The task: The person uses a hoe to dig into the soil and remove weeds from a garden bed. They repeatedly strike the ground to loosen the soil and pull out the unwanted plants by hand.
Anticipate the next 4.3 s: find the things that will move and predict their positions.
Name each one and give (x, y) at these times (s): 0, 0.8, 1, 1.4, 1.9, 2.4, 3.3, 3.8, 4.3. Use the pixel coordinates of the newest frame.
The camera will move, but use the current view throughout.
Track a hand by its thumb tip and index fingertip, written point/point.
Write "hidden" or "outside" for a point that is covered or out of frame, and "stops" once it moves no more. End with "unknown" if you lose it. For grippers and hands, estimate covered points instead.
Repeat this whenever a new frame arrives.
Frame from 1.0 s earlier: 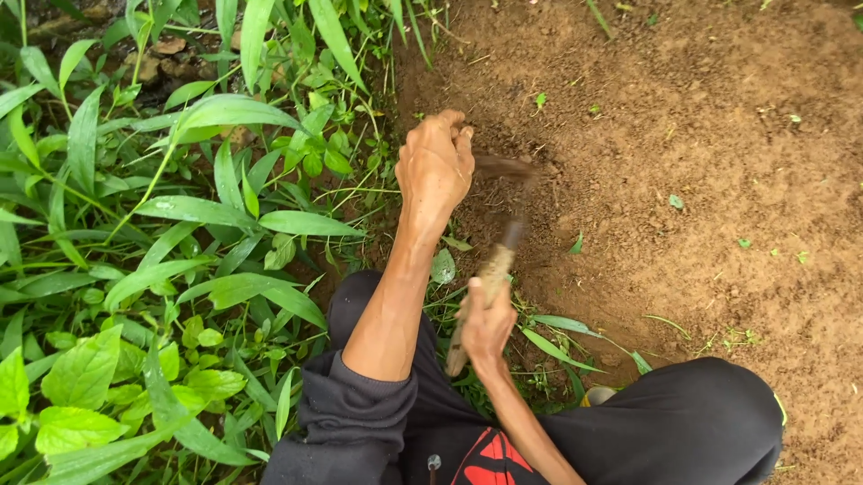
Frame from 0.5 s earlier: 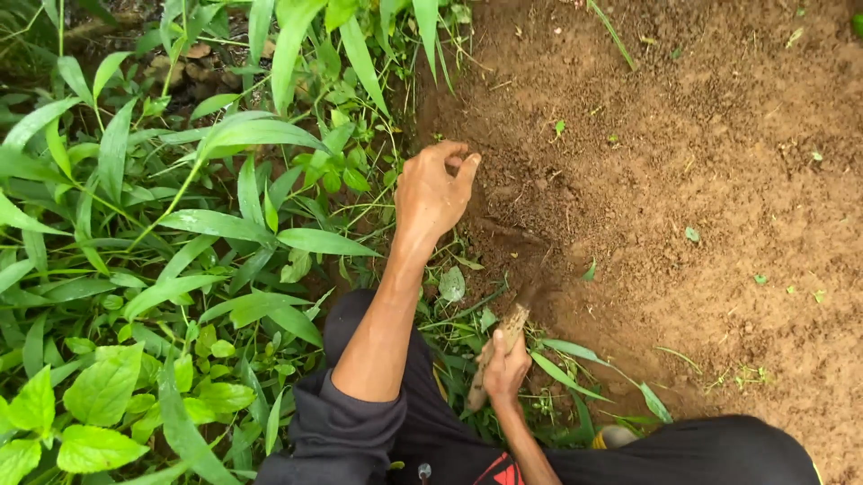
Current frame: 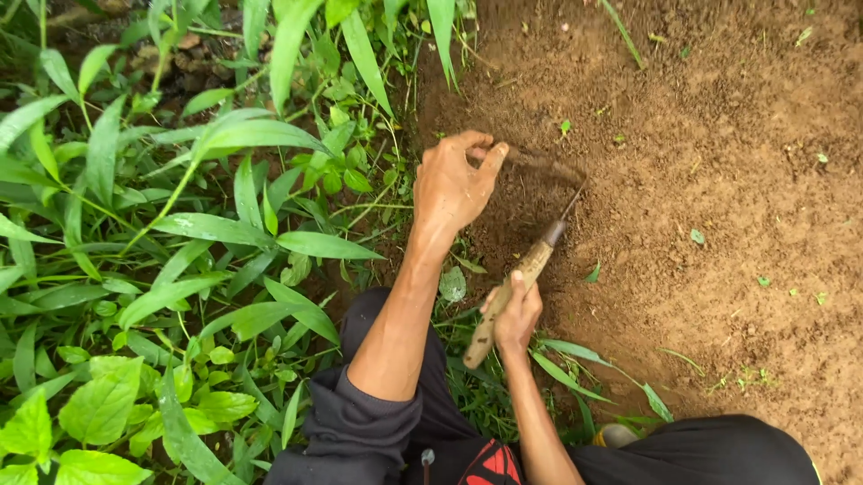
small hoe with wooden handle: (534, 260) (547, 81) (536, 53) (526, 21) (548, 75) (544, 83) (526, 85) (548, 76) outside
left hand: (503, 156)/(493, 146) (475, 100)/(460, 88) (449, 94)/(439, 84) (448, 93)/(439, 76) (486, 76)/(505, 51) (437, 35)/outside (430, 13)/outside (426, 19)/outside (475, 1)/outside
right hand: (522, 272)/(506, 278) (540, 111)/(544, 122) (521, 81)/(520, 102) (508, 42)/(510, 72) (534, 114)/(533, 119) (532, 129)/(536, 126) (510, 131)/(510, 130) (517, 123)/(527, 122) (496, 10)/(520, 18)

